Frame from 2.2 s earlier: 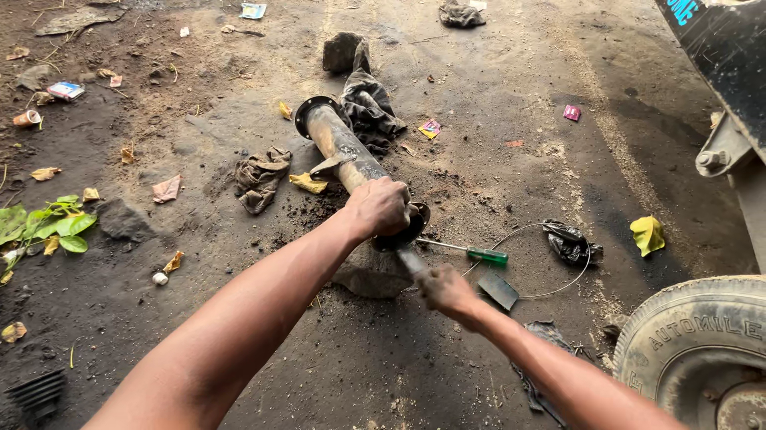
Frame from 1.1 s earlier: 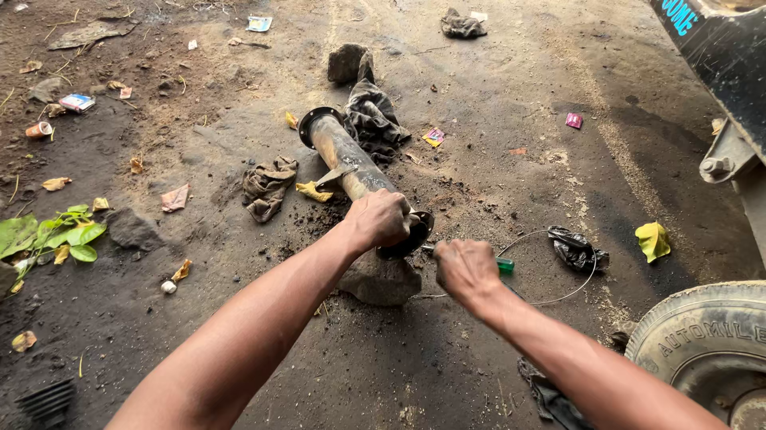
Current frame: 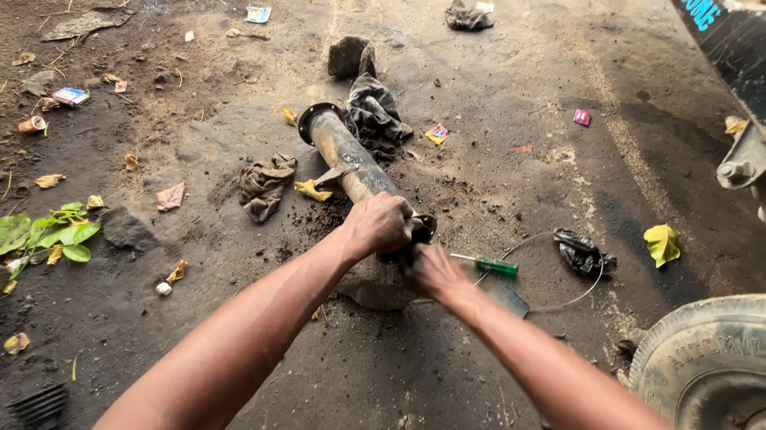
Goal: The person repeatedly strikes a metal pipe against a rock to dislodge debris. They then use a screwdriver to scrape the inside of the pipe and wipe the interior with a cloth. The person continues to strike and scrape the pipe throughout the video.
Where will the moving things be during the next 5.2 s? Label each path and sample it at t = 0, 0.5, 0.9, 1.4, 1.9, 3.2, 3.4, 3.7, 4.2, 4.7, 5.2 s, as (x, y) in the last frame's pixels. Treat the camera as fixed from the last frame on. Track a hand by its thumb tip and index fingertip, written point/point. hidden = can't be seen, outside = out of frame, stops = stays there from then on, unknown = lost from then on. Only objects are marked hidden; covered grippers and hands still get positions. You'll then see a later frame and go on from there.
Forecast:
flat metal scraper blade: (423, 262) (418, 265) (411, 261) (403, 256) (395, 251) (413, 231) (419, 233) (419, 234) (429, 246) (417, 242) (414, 239)
left hand: (405, 225)/(403, 228) (403, 232)/(403, 228) (403, 235)/(386, 242) (399, 228)/(385, 221) (367, 238)/(371, 232) (364, 226)/(359, 227) (365, 228)/(359, 224) (353, 230)/(352, 224) (357, 231)/(351, 220) (372, 221)/(360, 236) (374, 220)/(361, 236)
right hand: (416, 269)/(419, 262) (435, 274)/(420, 268) (414, 256)/(404, 252) (398, 232)/(388, 230) (407, 257)/(400, 257) (414, 238)/(406, 235) (433, 238)/(422, 239) (443, 241)/(429, 237) (453, 255)/(445, 251) (434, 257)/(428, 245) (441, 244)/(425, 242)

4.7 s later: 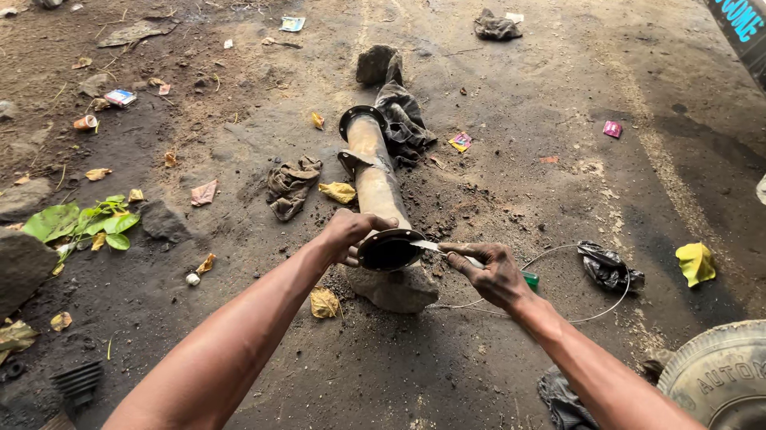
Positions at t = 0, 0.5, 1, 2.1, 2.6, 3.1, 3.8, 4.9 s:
flat metal scraper blade: (436, 247) (432, 244) (431, 244) (412, 243) (424, 245) (411, 253) (423, 252) hidden
right hand: (452, 263)/(446, 251) (460, 250)/(444, 248) (453, 249)/(437, 242) (430, 256)/(439, 248) (452, 249)/(450, 248) (438, 268)/(441, 269) (428, 248)/(427, 255) (418, 243)/(420, 250)

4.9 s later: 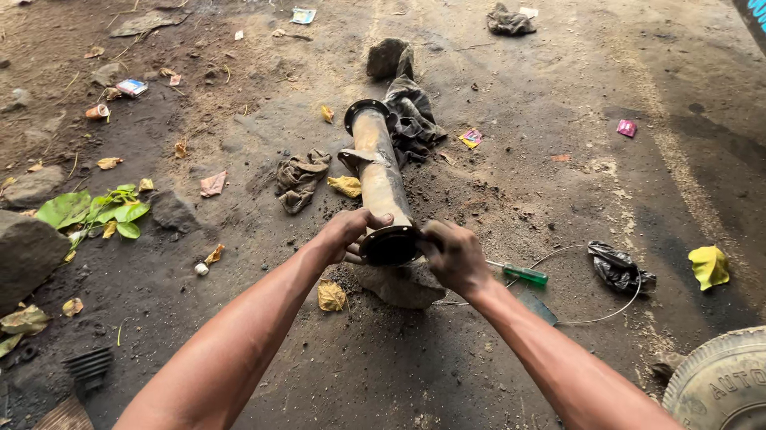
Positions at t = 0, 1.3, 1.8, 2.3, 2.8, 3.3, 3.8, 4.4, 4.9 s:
flanged metal pipe: (378, 178) (391, 176) (386, 177) (349, 182) (343, 185) (347, 184) stops
flat metal scraper blade: hidden (408, 235) (417, 235) (419, 221) (402, 221) (421, 219) (450, 219) (452, 223) (395, 263)
left hand: (390, 219)/(378, 233) (415, 218)/(395, 230) (407, 196)/(394, 215) (387, 192)/(345, 213) (410, 204)/(390, 218) (409, 206)/(375, 226) (409, 203)/(353, 216) (409, 204)/(367, 222) (411, 202)/(359, 217)
right hand: (426, 239)/(427, 246) (445, 235)/(422, 234) (453, 238)/(432, 236) (442, 221)/(427, 224) (428, 232)/(410, 228) (440, 219)/(424, 218) (474, 228)/(467, 220) (454, 235)/(451, 222) (428, 249)/(423, 252)

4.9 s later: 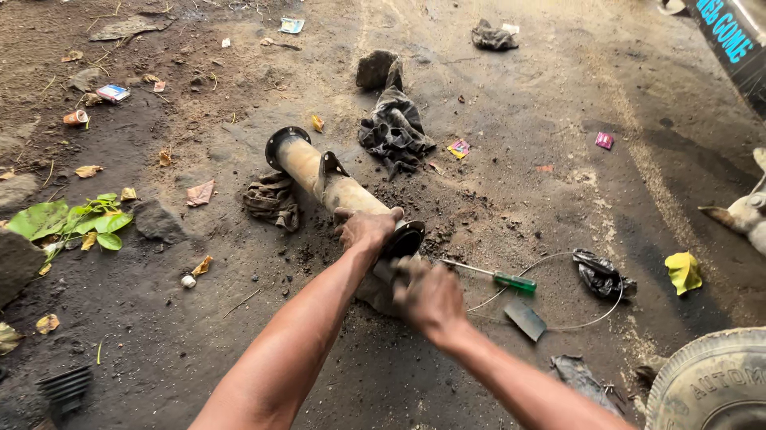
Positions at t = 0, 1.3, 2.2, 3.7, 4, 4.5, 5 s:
flat metal scraper blade: (388, 272) (395, 280) (398, 245) (411, 238) (411, 236) (435, 254) (419, 247)
left hand: (401, 211)/(349, 225) (399, 213)/(353, 227) (395, 212)/(352, 230) (393, 215)/(325, 219) (392, 214)/(355, 235) (387, 213)/(331, 226) (385, 210)/(328, 224)
right hand: (420, 258)/(415, 260) (393, 268)/(399, 254) (425, 259)/(404, 247) (423, 244)/(424, 239) (433, 239)/(427, 238) (438, 251)/(433, 248) (436, 267)/(427, 254)

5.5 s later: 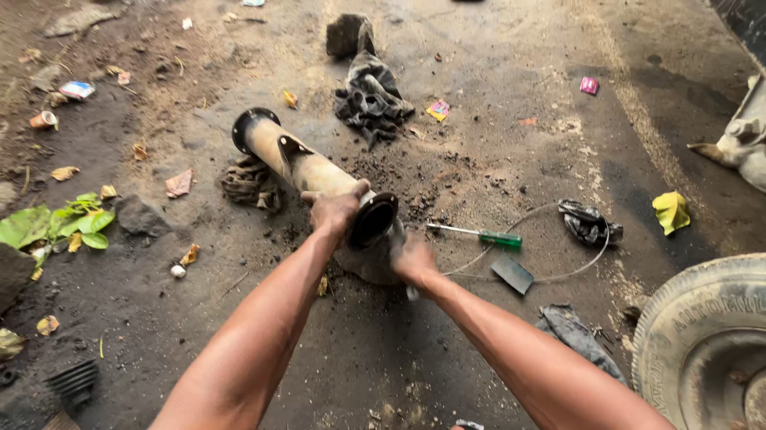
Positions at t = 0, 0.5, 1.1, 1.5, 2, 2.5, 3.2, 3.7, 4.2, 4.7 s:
flat metal scraper blade: (401, 242) (410, 248) (408, 220) (391, 249) (403, 232) (403, 221) (403, 205) (407, 218) (404, 222) (394, 246)
left hand: (367, 182)/(314, 203) (368, 188)/(334, 214) (367, 189)/(324, 215) (369, 188)/(329, 214) (370, 187)/(311, 209) (372, 189)/(299, 204) (373, 185)/(330, 212) (370, 187)/(320, 212) (368, 188)/(333, 216) (368, 186)/(317, 212)
right hand: (389, 245)/(399, 242) (406, 250)/(415, 261) (431, 214)/(423, 216) (409, 250)/(416, 258) (423, 231)/(421, 243) (425, 213)/(431, 236) (422, 201)/(428, 217) (424, 221)/(424, 235) (407, 230)/(409, 232) (387, 246)/(383, 255)

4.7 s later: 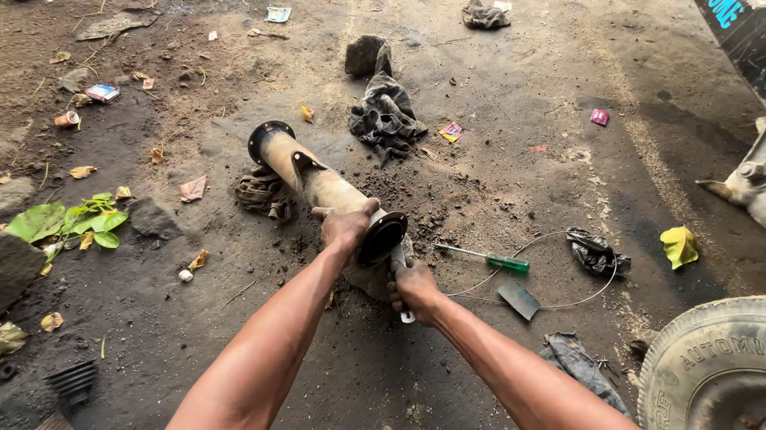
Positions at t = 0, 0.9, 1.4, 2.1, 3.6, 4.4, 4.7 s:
flanged metal pipe: (322, 188) (326, 186) (328, 182) (321, 189) (376, 133) (382, 140) (380, 139)
flat metal scraper blade: (400, 263) (397, 204) (370, 272) (468, 272) (457, 268) stops
left hand: (377, 202)/(325, 224) (381, 200)/(313, 211) (382, 197)/(319, 213) (367, 197)/(331, 224) (386, 212)/(364, 204) (378, 219)/(372, 219) (390, 220)/(370, 214)
right hand: (392, 262)/(388, 271) (394, 212)/(388, 211) (376, 263)/(376, 270) (453, 249)/(464, 250) (362, 211)/(380, 174) (374, 229)/(378, 189) (380, 193)/(398, 125)

